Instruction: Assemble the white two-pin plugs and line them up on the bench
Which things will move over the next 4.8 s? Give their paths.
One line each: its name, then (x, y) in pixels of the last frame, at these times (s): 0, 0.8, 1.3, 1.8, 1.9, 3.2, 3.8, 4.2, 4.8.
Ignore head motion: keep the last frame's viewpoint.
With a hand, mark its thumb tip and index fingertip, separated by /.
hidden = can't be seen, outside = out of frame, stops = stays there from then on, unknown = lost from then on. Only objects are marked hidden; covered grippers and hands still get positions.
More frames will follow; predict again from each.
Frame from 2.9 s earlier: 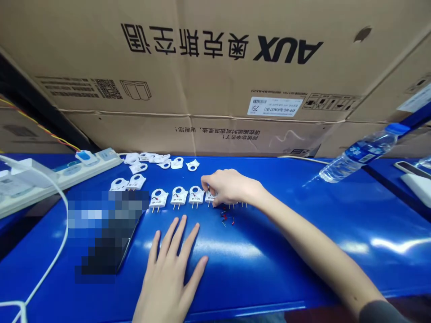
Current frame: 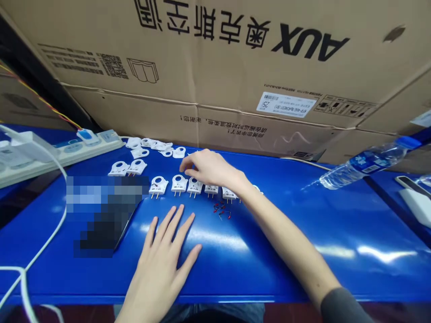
white two-pin plug: (257, 190) (257, 190) (257, 190) (257, 190) (257, 190) (257, 190) (244, 222) (209, 233) (196, 231)
right hand: (189, 172)/(182, 174) (154, 180)/(153, 184) (191, 182)/(188, 188) (240, 221)/(237, 211) (236, 222)/(234, 210) (217, 218)/(216, 198) (248, 237)/(240, 225) (221, 235)/(209, 226) (215, 217)/(213, 213)

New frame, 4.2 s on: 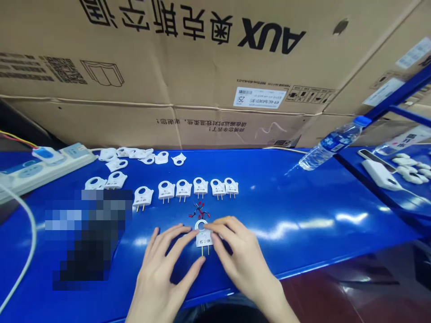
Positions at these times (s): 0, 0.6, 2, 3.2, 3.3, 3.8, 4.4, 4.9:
white two-pin plug: (203, 234) (190, 234) (205, 231) (206, 230) (205, 229) (206, 227) (204, 224) (210, 227)
left hand: (198, 255)/(196, 233) (191, 247)/(190, 241) (206, 239)/(195, 218) (206, 239)/(195, 218) (206, 239)/(194, 218) (205, 238)/(193, 217) (203, 234)/(191, 217) (207, 238)/(194, 217)
right hand: (215, 233)/(202, 227) (207, 217)/(205, 214) (206, 226)/(200, 227) (206, 229)/(199, 228) (206, 228)/(200, 227) (209, 222)/(200, 216) (209, 241)/(198, 215) (215, 240)/(200, 214)

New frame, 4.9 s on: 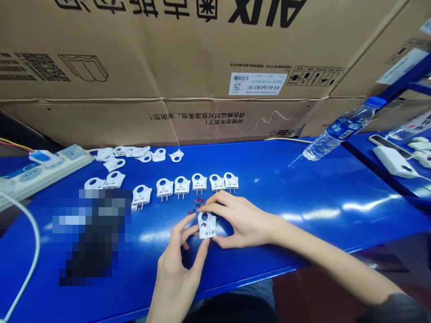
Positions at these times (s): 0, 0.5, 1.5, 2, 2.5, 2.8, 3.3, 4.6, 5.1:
white two-pin plug: (207, 225) (247, 172) (246, 182) stops
white two-pin plug: (231, 181) (231, 181) (230, 182) (230, 180) (203, 226) (200, 225) (193, 223) (202, 228) (204, 229)
left hand: (205, 236)/(192, 215) (204, 237)/(195, 217) (204, 236)/(196, 216) (203, 237)/(194, 216) (200, 235)/(192, 214) (198, 233)/(193, 215) (189, 229)/(183, 212) (205, 237)/(194, 214) (206, 238)/(196, 214)
right hand: (214, 237)/(197, 212) (251, 181)/(240, 163) (233, 193)/(226, 169) (230, 193)/(224, 169) (204, 248)/(191, 202) (204, 249)/(193, 199) (210, 218)/(205, 215) (205, 224)/(204, 224) (204, 228)/(204, 226)

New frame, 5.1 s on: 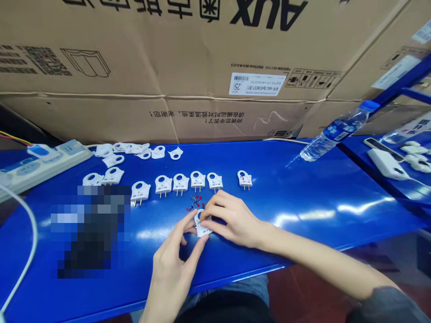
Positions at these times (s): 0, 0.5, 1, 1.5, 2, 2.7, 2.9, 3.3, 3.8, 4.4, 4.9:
white two-pin plug: (202, 224) (201, 222) (199, 221) (216, 194) (231, 181) hidden hidden hidden (229, 181) stops
white two-pin plug: (214, 180) (214, 180) (214, 180) (214, 180) (214, 180) (213, 182) (212, 182) (211, 187) (195, 221) (190, 219) (195, 220)
left hand: (203, 234)/(194, 210) (202, 232)/(190, 209) (200, 232)/(190, 210) (201, 233)/(196, 216) (200, 233)/(199, 218) (199, 232)/(196, 214) (200, 232)/(193, 212) (201, 232)/(192, 212) (196, 230)/(189, 217) (192, 228)/(183, 217) (196, 230)/(189, 220)
right hand: (202, 224)/(202, 222) (206, 220)/(199, 210) (207, 236)/(193, 208) (223, 203)/(211, 184) (237, 189)/(226, 171) (216, 195)/(209, 170) (216, 195)/(209, 170) (213, 202)/(208, 173) (199, 244)/(189, 200) (207, 212)/(203, 209) (209, 205)/(210, 205)

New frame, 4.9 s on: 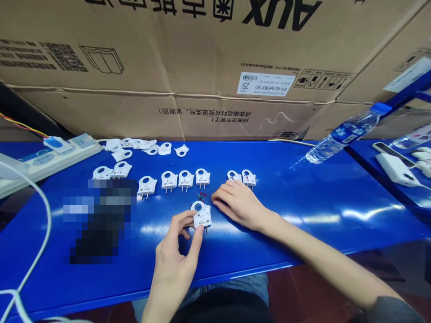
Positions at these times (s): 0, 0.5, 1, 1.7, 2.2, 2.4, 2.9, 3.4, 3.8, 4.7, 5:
right hand: (214, 202)/(214, 202) (217, 202)/(215, 201) (218, 202)/(217, 201) (212, 206)/(210, 205) (206, 215)/(206, 216) (207, 215)/(208, 217) (204, 218)/(205, 217) (212, 213)/(206, 214) (210, 218)/(204, 212) (207, 239)/(197, 201) (207, 236)/(198, 197)

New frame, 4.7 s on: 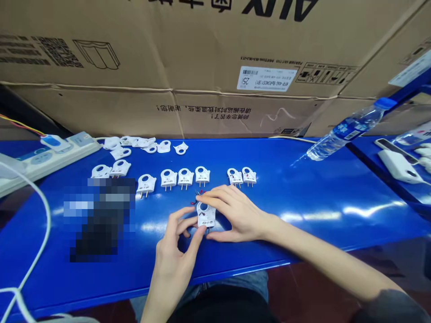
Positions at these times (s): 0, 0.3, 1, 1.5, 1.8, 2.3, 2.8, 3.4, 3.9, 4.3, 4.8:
white two-pin plug: (206, 214) (206, 213) (220, 177) stops
white two-pin plug: (202, 174) (202, 174) (202, 174) (202, 174) (202, 174) (202, 174) (201, 178) (203, 217) stops
left hand: (202, 224)/(192, 210) (200, 224)/(191, 209) (202, 224)/(195, 212) (202, 225)/(195, 212) (203, 225)/(196, 212) (202, 225)/(197, 213) (201, 224)/(195, 211) (199, 224)/(193, 210) (191, 226)/(195, 220) (194, 230)/(198, 223) (201, 227)/(202, 223)
right hand: (206, 237)/(196, 199) (207, 235)/(198, 196) (220, 192)/(213, 167) (219, 190)/(210, 168) (213, 186)/(205, 164) (203, 190)/(195, 162) (202, 192)/(192, 165) (207, 238)/(191, 199) (208, 204)/(203, 198) (210, 202)/(211, 201) (211, 200)/(208, 202)

